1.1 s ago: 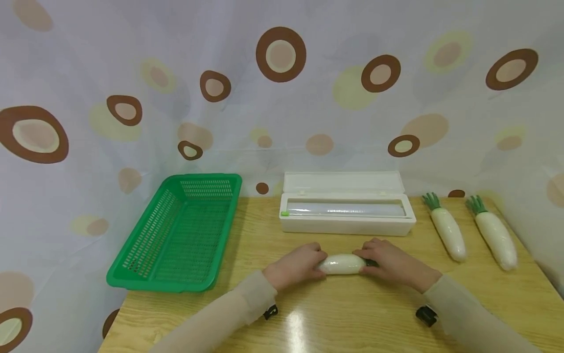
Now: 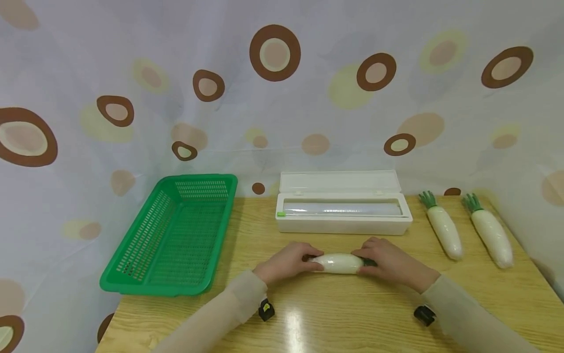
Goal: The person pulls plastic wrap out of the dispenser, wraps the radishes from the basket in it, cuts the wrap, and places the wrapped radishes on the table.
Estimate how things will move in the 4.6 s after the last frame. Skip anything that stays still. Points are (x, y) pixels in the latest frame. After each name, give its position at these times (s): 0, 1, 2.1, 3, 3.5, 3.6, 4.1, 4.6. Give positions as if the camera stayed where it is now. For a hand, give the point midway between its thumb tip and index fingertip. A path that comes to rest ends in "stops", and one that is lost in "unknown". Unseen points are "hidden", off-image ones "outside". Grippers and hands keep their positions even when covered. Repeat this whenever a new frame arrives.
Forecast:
right hand: (356, 260) (357, 261) (360, 259) (359, 259) (362, 259) (366, 259) (386, 257) (391, 261)

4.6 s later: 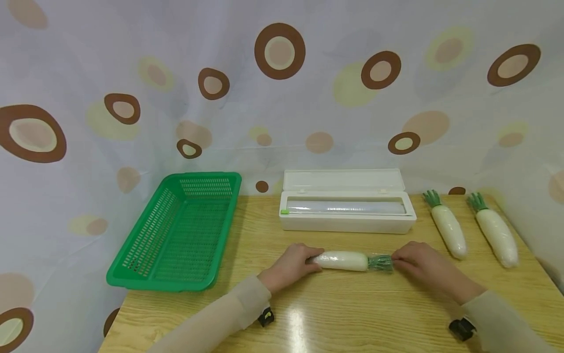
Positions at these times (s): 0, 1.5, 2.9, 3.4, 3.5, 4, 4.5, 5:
white radish with green leaves in plastic wrap: (346, 261) (347, 262) (360, 284) (368, 290) (369, 291) (372, 293) (382, 298) (399, 282)
left hand: (329, 255) (329, 258) (316, 245) (314, 244) stops
right hand: (394, 260) (395, 249) (361, 277) (371, 277) (374, 279) (372, 281) (369, 284) (393, 272)

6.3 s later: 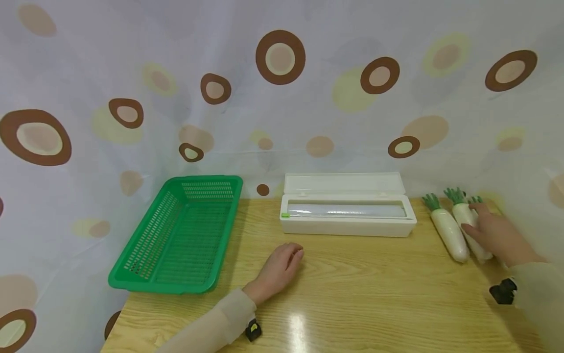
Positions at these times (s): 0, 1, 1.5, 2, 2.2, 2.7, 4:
white radish with green leaves in plastic wrap: (470, 227) (477, 223) (456, 216) (430, 223) (426, 225) (427, 230) (428, 229)
white radish with green leaves in plastic wrap: (448, 231) (448, 231) (448, 231) (448, 231) (448, 231) (456, 232) (466, 231)
right hand: (466, 212) (478, 212) (456, 205) (429, 211) (425, 212) (424, 218) (428, 221)

